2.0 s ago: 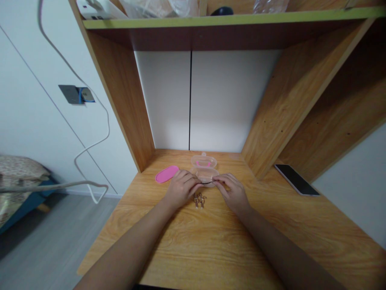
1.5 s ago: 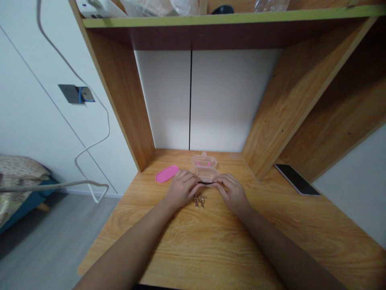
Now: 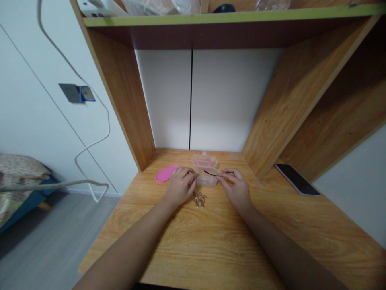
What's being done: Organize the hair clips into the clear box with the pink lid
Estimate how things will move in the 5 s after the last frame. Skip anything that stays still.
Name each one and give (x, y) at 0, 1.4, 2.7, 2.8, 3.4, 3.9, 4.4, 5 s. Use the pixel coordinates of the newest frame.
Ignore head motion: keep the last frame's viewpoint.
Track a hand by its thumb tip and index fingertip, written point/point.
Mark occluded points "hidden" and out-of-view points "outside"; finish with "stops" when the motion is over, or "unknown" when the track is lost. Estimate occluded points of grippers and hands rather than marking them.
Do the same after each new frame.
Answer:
thin black hair pins: (211, 173) (203, 177) stops
bunch of gold hair clips: (200, 199) (200, 198) (205, 191) (205, 191) (206, 184) stops
left hand: (195, 180)/(198, 177) (197, 202)/(195, 198) (203, 196)/(197, 201) (204, 195)/(197, 200) (203, 191)/(202, 188) (199, 185)/(200, 187) (197, 175)/(199, 180) (208, 190)/(204, 188)
right hand: (220, 176)/(218, 176) (203, 211)/(202, 199) (211, 190)/(208, 191) (211, 189)/(208, 189) (219, 186)/(211, 181) (217, 187)/(211, 181) (212, 191)/(210, 184) (214, 189)/(211, 186)

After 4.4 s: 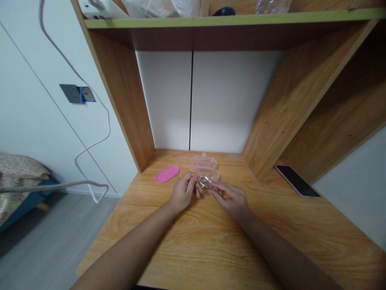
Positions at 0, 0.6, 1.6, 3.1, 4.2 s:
bunch of gold hair clips: (204, 183) (204, 185) (199, 177) (207, 186) (208, 188)
left hand: (197, 177)/(199, 182) (208, 192)/(204, 189) (202, 181)/(199, 183) (208, 194)/(207, 190) (211, 202)/(211, 192)
right hand: (212, 192)/(210, 185) (214, 190)/(210, 188) (220, 183)/(218, 177) (212, 189)/(210, 185) (210, 188)/(211, 186)

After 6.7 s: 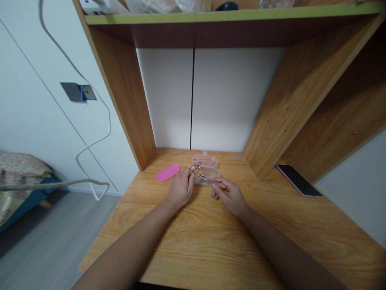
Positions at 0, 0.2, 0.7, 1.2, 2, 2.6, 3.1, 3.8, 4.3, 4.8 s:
bunch of gold hair clips: (196, 168) (195, 167) (196, 167) (206, 175) (208, 180) stops
left hand: (192, 175)/(192, 180) (191, 173)/(191, 179) (192, 173)/(191, 177) (202, 182)/(200, 184) (200, 181)/(200, 183) (203, 185)/(203, 185) (204, 186)/(207, 183) (203, 183)/(202, 180) (203, 185)/(205, 180) (201, 182)/(201, 180)
right hand: (213, 186)/(210, 183) (213, 186)/(210, 183) (215, 185)/(212, 184) (213, 185)/(212, 175) (215, 187)/(213, 179) (214, 187)/(211, 179) (212, 189)/(208, 179) (213, 187)/(210, 179) (213, 187)/(209, 180) (213, 187)/(210, 177)

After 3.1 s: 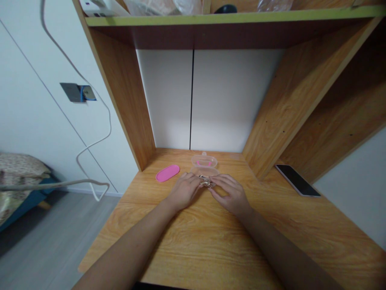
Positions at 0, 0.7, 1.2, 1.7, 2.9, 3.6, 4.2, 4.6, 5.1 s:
bunch of gold hair clips: (206, 183) (206, 182) (206, 182) (207, 180) (207, 180) (208, 180) (214, 174) (213, 172) (209, 171)
left hand: (203, 186)/(207, 183) (202, 183)/(202, 180) (202, 185)/(204, 181) (200, 182)/(201, 180) (199, 180)/(200, 179) stops
right hand: (212, 189)/(208, 179) (212, 187)/(209, 179) (212, 188)/(208, 180) (212, 187)/(209, 177) (212, 186)/(212, 174) (213, 185)/(213, 178) (216, 180)/(217, 173) (215, 178)/(216, 172) (212, 177)/(214, 170)

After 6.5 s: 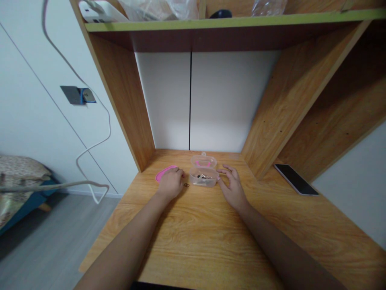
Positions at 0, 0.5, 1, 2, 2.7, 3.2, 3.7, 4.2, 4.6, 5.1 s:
pink oval lid: (166, 173) (166, 173) (166, 173) (173, 168) (203, 181) (205, 185) (205, 182) (206, 176) (207, 172) (206, 169)
left hand: (180, 179)/(184, 180) (187, 186)/(186, 185) (189, 187)/(189, 186) (179, 172)/(174, 162) (204, 190)/(204, 174) (207, 194)/(210, 178) (203, 190)/(203, 174) (196, 181)/(197, 168) (194, 179)/(196, 173) (192, 177)/(196, 172)

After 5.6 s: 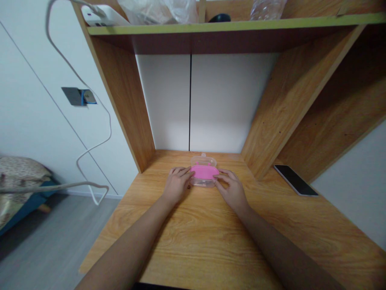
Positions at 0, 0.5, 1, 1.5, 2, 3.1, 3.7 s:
small dark hair ring: hidden hidden hidden hidden hidden (181, 186) (186, 176)
left hand: (191, 178)/(195, 173) (195, 181)/(195, 174) (194, 179)/(194, 176) (194, 179)/(195, 177) (193, 180)/(195, 176) (181, 187)/(183, 187) (187, 177)/(188, 178)

